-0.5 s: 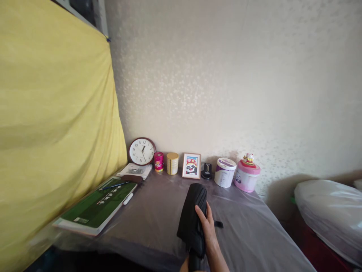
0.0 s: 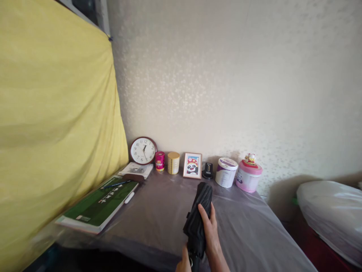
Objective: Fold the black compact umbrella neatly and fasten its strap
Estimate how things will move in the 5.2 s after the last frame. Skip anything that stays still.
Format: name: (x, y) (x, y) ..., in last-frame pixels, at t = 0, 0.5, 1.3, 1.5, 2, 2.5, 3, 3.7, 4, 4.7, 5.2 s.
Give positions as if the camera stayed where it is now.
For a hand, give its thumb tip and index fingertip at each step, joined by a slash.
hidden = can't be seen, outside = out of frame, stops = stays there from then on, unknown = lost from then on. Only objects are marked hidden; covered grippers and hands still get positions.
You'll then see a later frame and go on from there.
black compact umbrella: (198, 220) (198, 223) (198, 225) (197, 225) (197, 227) (196, 228) (197, 230) (194, 226) (191, 223) (189, 224) (188, 225)
right hand: (202, 207)/(208, 200) (200, 209)/(209, 200) (199, 210)/(205, 203) (200, 209)/(199, 205) (197, 209)/(199, 206) (199, 210)/(197, 208) (197, 212)/(197, 210) (193, 215)/(196, 212) (192, 217)/(201, 207) (199, 229)/(197, 230) (189, 222)/(187, 224)

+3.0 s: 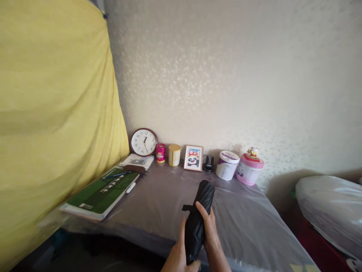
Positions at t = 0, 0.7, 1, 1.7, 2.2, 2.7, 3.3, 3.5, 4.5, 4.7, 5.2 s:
black compact umbrella: (197, 220) (195, 216) (191, 213) (189, 214) (188, 214) (185, 216) (186, 217) (185, 217) (187, 218) (186, 218) (182, 215)
left hand: (196, 263)/(183, 219) (194, 244)/(180, 213) (186, 237)/(183, 210) (184, 235)/(187, 213) (181, 239)/(188, 219) (177, 243)/(178, 218) (168, 249)/(180, 219) (166, 249)/(179, 220) (168, 248)/(177, 221) (169, 245)/(174, 219) (160, 238)/(169, 216)
right hand: (198, 203)/(198, 201) (193, 206)/(197, 203) (193, 208)/(202, 198) (199, 219)/(197, 220) (189, 212)/(188, 214) (189, 204)/(189, 203) (189, 211)/(182, 203) (186, 214)/(177, 205) (227, 228)/(224, 226) stops

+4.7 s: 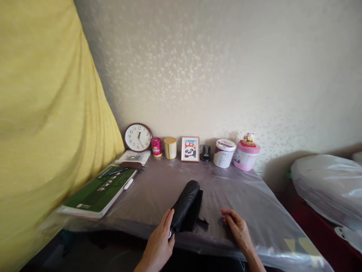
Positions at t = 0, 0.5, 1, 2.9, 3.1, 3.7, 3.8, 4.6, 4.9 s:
black compact umbrella: (186, 208) (181, 205) (180, 202) (202, 198) (199, 195) (203, 201) (204, 201) (211, 208) (210, 207)
left hand: (169, 234)/(173, 209) (161, 228)/(168, 207) (153, 224)/(166, 199) (193, 221)/(189, 219) (197, 221)/(195, 215) (192, 228)/(188, 207) (189, 232)/(189, 208) (193, 241)/(197, 211) (193, 240)/(196, 211)

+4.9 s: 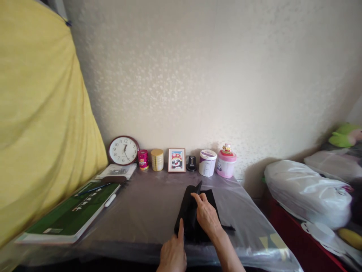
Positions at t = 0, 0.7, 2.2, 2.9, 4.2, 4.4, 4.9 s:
left hand: (177, 251)/(180, 220) (179, 255)/(180, 227) (183, 236)/(189, 217) (186, 252)/(187, 216) (179, 235)/(178, 224) (184, 233)/(186, 224) (188, 237)/(188, 217)
right hand: (202, 206)/(192, 196) (181, 203)/(174, 202) (185, 188)/(184, 190) (211, 213)/(213, 210) (174, 201)/(172, 208) (175, 199)/(171, 209) (180, 207)/(175, 209)

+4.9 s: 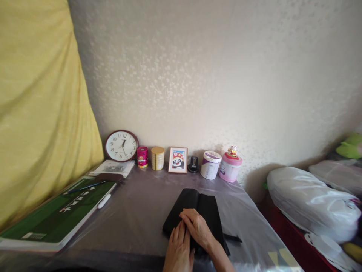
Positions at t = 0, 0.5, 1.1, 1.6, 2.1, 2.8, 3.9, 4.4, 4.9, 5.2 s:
left hand: (191, 249)/(190, 225) (188, 251)/(189, 224) (187, 250)/(188, 222) (185, 253)/(189, 223) (186, 250)/(186, 222) (188, 247)/(185, 227) (193, 240)/(195, 226) stops
right hand: (184, 215)/(178, 217) (181, 209)/(176, 211) (189, 192)/(187, 189) (216, 215)/(218, 211) (210, 219)/(207, 215) (182, 207)/(181, 201) (176, 213)/(173, 221) (186, 210)/(180, 209) (181, 197)/(177, 199) (190, 191)/(187, 189)

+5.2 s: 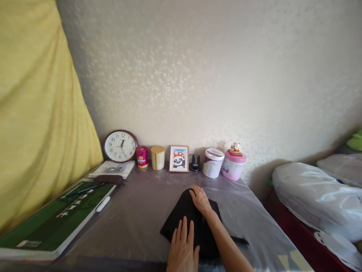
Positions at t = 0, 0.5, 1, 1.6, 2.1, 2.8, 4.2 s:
left hand: (195, 245)/(193, 222) (191, 242)/(189, 221) (193, 258)/(189, 221) (185, 260)/(187, 220) (186, 258)/(186, 221) (187, 255)/(182, 233) (185, 256)/(188, 223)
right hand: (192, 191)/(189, 188) (220, 214)/(217, 215) (216, 214)/(212, 216) (215, 207)/(214, 202) (200, 197)/(198, 196) (181, 201)/(183, 195) (185, 193)/(182, 191)

